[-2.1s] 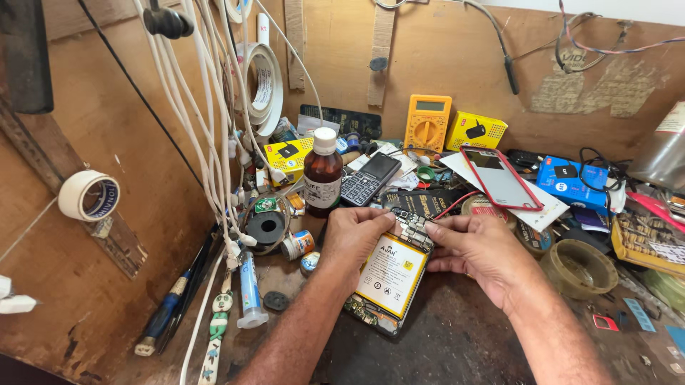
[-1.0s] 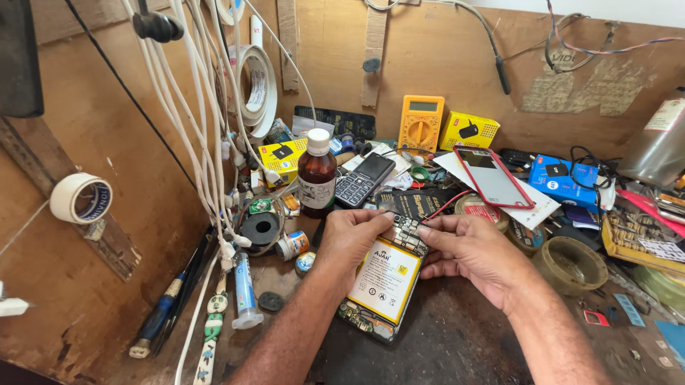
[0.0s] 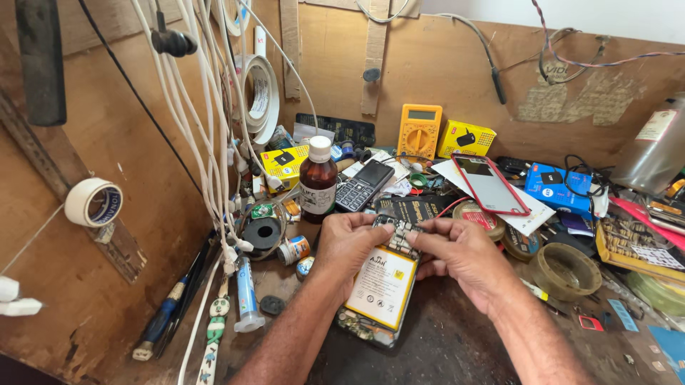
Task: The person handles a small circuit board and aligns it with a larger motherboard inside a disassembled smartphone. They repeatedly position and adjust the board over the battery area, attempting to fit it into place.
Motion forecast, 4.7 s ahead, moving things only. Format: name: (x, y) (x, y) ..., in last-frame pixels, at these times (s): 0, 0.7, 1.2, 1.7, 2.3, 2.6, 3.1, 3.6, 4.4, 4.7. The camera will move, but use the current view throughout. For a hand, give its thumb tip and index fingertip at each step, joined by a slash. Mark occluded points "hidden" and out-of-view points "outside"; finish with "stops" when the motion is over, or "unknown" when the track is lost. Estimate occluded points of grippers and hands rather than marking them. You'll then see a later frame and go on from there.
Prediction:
right hand: (412, 236)/(410, 235) (414, 226)/(407, 237) (424, 218)/(412, 235) (413, 225)/(410, 239) (422, 221)/(419, 223) (418, 226)/(419, 224) (423, 223)/(419, 231) (414, 231)/(417, 230) (413, 237)/(412, 232) (416, 237)/(416, 233)

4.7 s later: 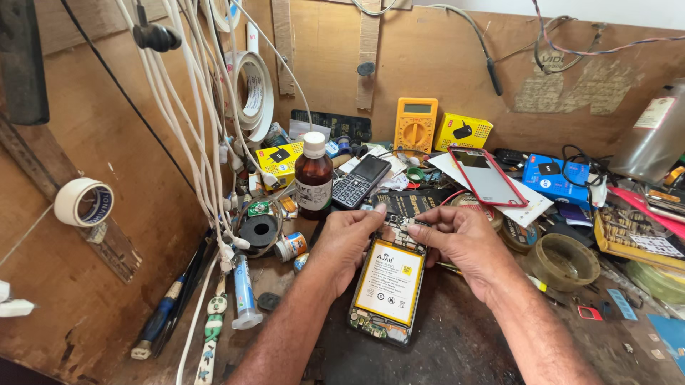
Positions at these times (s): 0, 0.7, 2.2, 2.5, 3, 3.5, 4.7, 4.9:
disassembled smartphone with yellow-edged battery: (390, 281) (384, 278) (384, 282) (386, 281) (390, 275) (391, 265) stops
small circuit board: (400, 232) (397, 229) (398, 234) (400, 232) (397, 227) (383, 218) stops
left hand: (383, 210)/(388, 231) (382, 217)/(385, 220) (389, 212)/(386, 229) (389, 207)/(391, 229) (389, 223)/(396, 222) (374, 215)/(377, 202) stops
right hand: (412, 231)/(413, 227) (429, 209)/(412, 221) (415, 228)/(409, 227) (417, 226)/(411, 225) (417, 216)/(409, 215) (407, 233)/(404, 220) (409, 247)/(389, 235) (412, 243)/(395, 229)

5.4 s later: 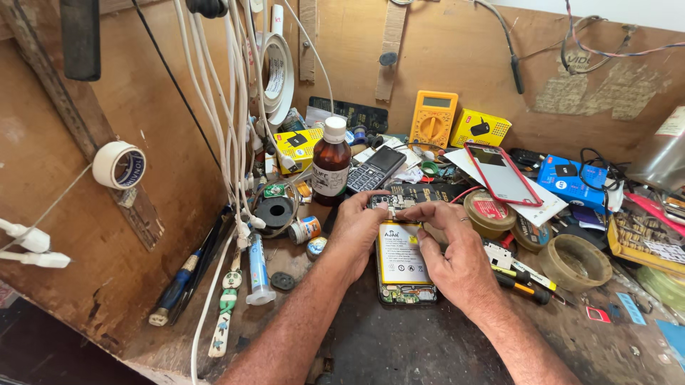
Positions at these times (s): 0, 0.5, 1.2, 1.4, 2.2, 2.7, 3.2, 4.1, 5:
right hand: (420, 235)/(409, 217) (421, 236)/(413, 218) (428, 235)/(418, 222) (427, 240)/(413, 224) (424, 244)/(413, 233) (423, 237)/(410, 223) (426, 235)/(407, 218) (431, 227)/(415, 217) (452, 228)/(434, 210)

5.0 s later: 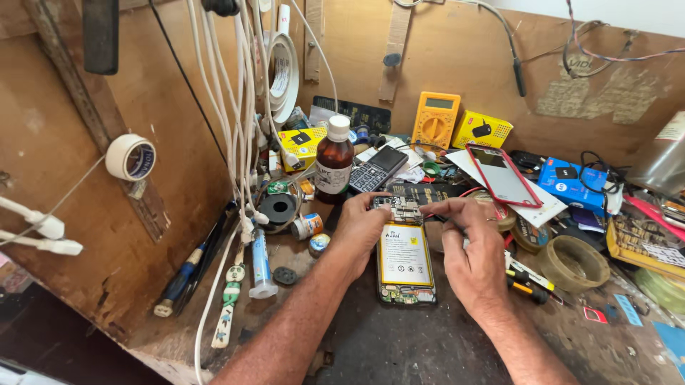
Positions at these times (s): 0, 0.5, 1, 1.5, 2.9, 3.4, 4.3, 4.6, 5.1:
left hand: (391, 208)/(395, 197) (398, 215)/(392, 197) (395, 218)/(394, 198) (397, 215)/(394, 197) (400, 222)/(391, 203) stops
right hand: (454, 229)/(437, 211) (440, 236)/(425, 223) (424, 243)/(414, 230) (448, 226)/(438, 215) (435, 237)/(426, 228) (430, 240)/(421, 227) (438, 232)/(428, 224) (433, 234)/(423, 228) (443, 232)/(430, 222)

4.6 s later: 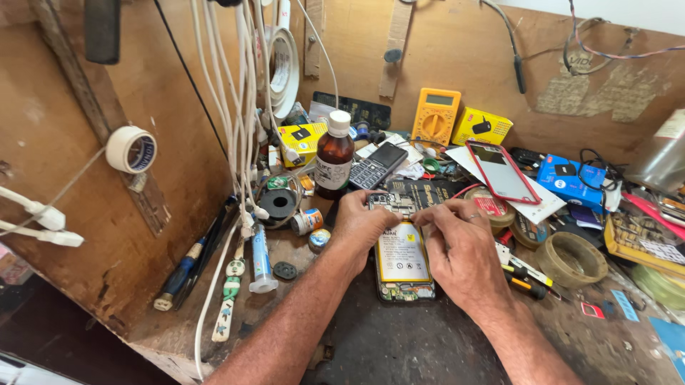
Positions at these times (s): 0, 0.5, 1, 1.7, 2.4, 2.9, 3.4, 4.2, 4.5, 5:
right hand: (432, 229)/(422, 223) (442, 227)/(429, 217) (432, 233)/(422, 226) (452, 218)/(439, 205) (444, 216)/(444, 209) (432, 211)/(428, 217) (429, 214)/(428, 219) (424, 217)/(423, 220) stops

